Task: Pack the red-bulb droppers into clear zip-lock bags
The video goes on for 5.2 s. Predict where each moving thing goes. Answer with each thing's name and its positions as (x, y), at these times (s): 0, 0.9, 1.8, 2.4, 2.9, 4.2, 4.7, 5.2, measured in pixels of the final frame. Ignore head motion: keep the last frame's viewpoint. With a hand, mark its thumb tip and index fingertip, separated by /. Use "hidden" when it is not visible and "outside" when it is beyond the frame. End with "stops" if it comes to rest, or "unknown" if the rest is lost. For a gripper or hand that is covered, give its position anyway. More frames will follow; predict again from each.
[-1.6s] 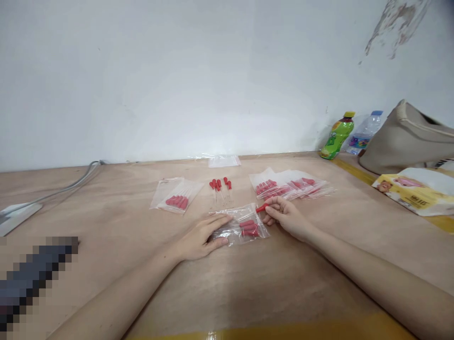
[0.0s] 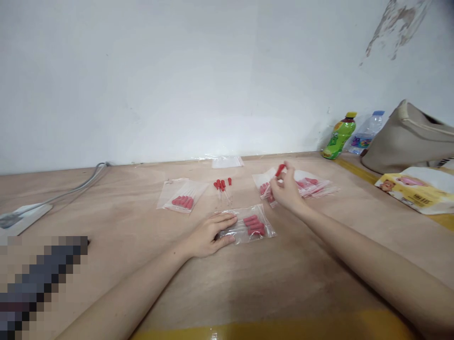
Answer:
clear zip-lock bag of droppers: (245, 225) (245, 224) (245, 225) (245, 224) (243, 224) (260, 189) stops
clear zip-lock bag: (172, 193) (172, 193) (172, 193) (172, 193) (172, 193) (172, 192) (203, 200) (219, 220)
red-bulb dropper: (276, 178) (258, 208) hidden hidden hidden hidden hidden hidden
red-bulb dropper: (231, 187) (231, 187) (231, 187) (231, 187) (231, 187) (231, 187) (230, 187) (238, 179)
left hand: (233, 240)/(240, 219) (233, 239)/(241, 216) (233, 239)/(240, 216) (233, 238)/(241, 219) (233, 239)/(241, 220) (168, 198)/(160, 200) (192, 193)/(189, 184) (223, 232)/(230, 223)
right hand: (269, 180)/(281, 162) (264, 206)/(266, 206) (256, 211)/(253, 213) (261, 225)/(259, 226) (257, 217)/(252, 218) (265, 189)/(275, 186) (232, 185)/(233, 184) (238, 183)/(240, 165)

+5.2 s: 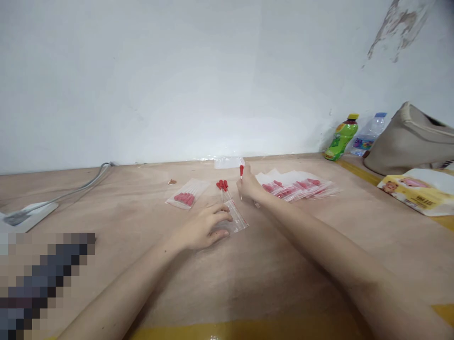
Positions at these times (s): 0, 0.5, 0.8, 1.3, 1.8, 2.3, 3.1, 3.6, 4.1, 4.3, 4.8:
clear zip-lock bag: (223, 219) (231, 223) (232, 223) (231, 224) (231, 224) (231, 221) (234, 223) (236, 217) (241, 219) stops
red-bulb dropper: (241, 179) (270, 202) (268, 202) (267, 202) (269, 201) (251, 221) (238, 227) (241, 223) (240, 230) stops
red-bulb dropper: hidden hidden hidden hidden hidden hidden hidden (229, 191) (229, 191) (228, 190) (235, 199)
left hand: (227, 231)/(233, 222) (239, 239)/(250, 231) (238, 237)/(250, 230) (238, 239)/(248, 221) (238, 239)/(248, 227) (237, 235)/(245, 212) (232, 237)/(238, 222) (229, 235)/(235, 217) (229, 234)/(239, 226) stops
right hand: (240, 183)/(243, 166) (266, 201)/(276, 188) (263, 199)/(273, 188) (265, 200)/(272, 190) (266, 199)/(274, 190) (262, 224)/(262, 218) (247, 221)/(250, 225) (249, 215)/(254, 216) (248, 195)/(247, 195) (229, 190)/(232, 186) unknown

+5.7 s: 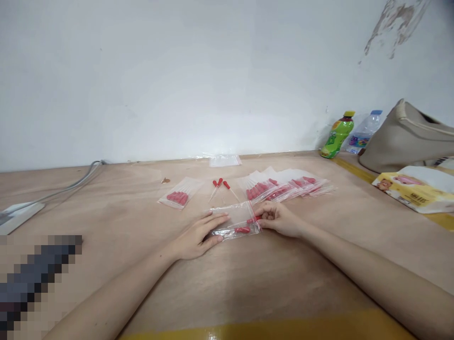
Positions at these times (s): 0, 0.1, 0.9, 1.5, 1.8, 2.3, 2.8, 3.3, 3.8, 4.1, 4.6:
red-bulb dropper: (247, 222) (243, 224) (236, 228) hidden hidden hidden hidden hidden hidden hidden hidden
red-bulb dropper: (231, 191) (231, 191) (231, 191) (231, 191) (232, 190) (273, 197) (250, 214) (237, 222) hidden hidden hidden
red-bulb dropper: (218, 188) (218, 188) (218, 188) (218, 188) (218, 188) (218, 188) (218, 188) (218, 188) (218, 188) (220, 187) (243, 200)
right hand: (255, 223)/(254, 220) (252, 225)/(251, 223) (251, 211)/(246, 216) (241, 194)/(243, 193) (230, 190)/(231, 180) (273, 193)/(284, 180) (261, 212)/(262, 210) (252, 217)/(253, 221) (227, 193)/(227, 188) (222, 195)/(219, 178) (251, 204)/(242, 187)

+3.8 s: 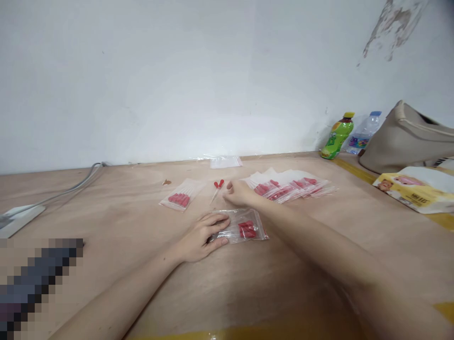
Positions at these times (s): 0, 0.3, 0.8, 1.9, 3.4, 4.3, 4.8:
red-bulb dropper: (219, 190) (222, 188) (246, 202) (254, 215) hidden hidden hidden
red-bulb dropper: (220, 190) (220, 190) (220, 190) (220, 190) (274, 194) (266, 204) (246, 218)
right hand: (229, 195)/(229, 190) (224, 197)/(221, 179) (253, 205)/(244, 189) (259, 217)/(255, 214) (273, 190)/(282, 183) (270, 199)/(277, 197) (255, 216)/(258, 213)

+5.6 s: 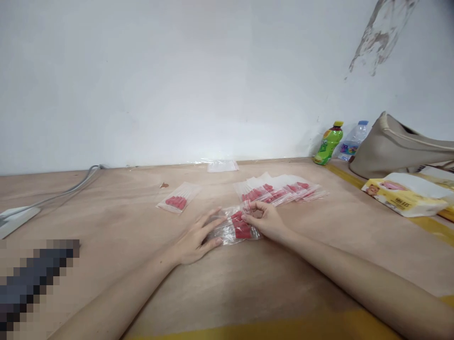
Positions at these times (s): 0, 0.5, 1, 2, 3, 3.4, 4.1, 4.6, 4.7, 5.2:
clear zip-lock bag: (233, 226) (246, 190) (250, 189) (253, 186) stops
filled clear zip-lock bag of droppers: (179, 197) (180, 198) (190, 197) (218, 201) (223, 199) stops
left hand: (219, 238)/(227, 218) (191, 206)/(188, 197) (191, 211)/(189, 201) (216, 214)/(222, 206) (228, 210)/(231, 207) stops
right hand: (243, 212)/(244, 210) (248, 197)/(260, 187) (240, 201)/(240, 200) (232, 213)/(229, 211) (235, 207)/(236, 208) (235, 206)/(236, 209) (235, 206)/(234, 207) stops

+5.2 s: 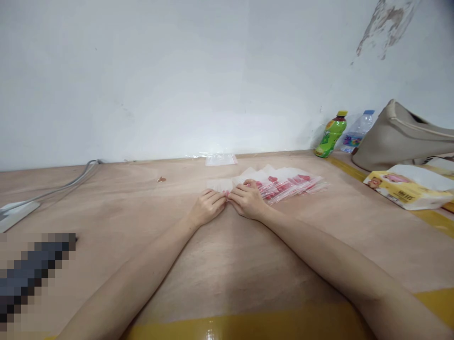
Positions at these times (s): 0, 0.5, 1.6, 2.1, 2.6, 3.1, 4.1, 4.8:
clear zip-lock bag: (249, 179) (249, 179) (249, 179) (249, 179) (249, 179) (247, 186) (221, 190) (221, 190)
filled clear zip-lock bag of droppers: (220, 193) (220, 193) (218, 193) (217, 195) (216, 195) (209, 197) (161, 197) (161, 197)
left hand: (226, 201)/(228, 201) (225, 201)/(226, 202) (212, 205)/(211, 207) (212, 206)/(211, 207) (202, 206)/(201, 210) (217, 212)/(219, 199) (224, 212)/(230, 197) (221, 207)/(223, 202)
right hand: (231, 198)/(230, 199) (230, 199)/(228, 199) (224, 201)/(224, 202) (220, 203)/(223, 203) (232, 200)/(238, 201) (241, 203)/(246, 188) (238, 205)/(233, 193) (242, 196)/(240, 200)

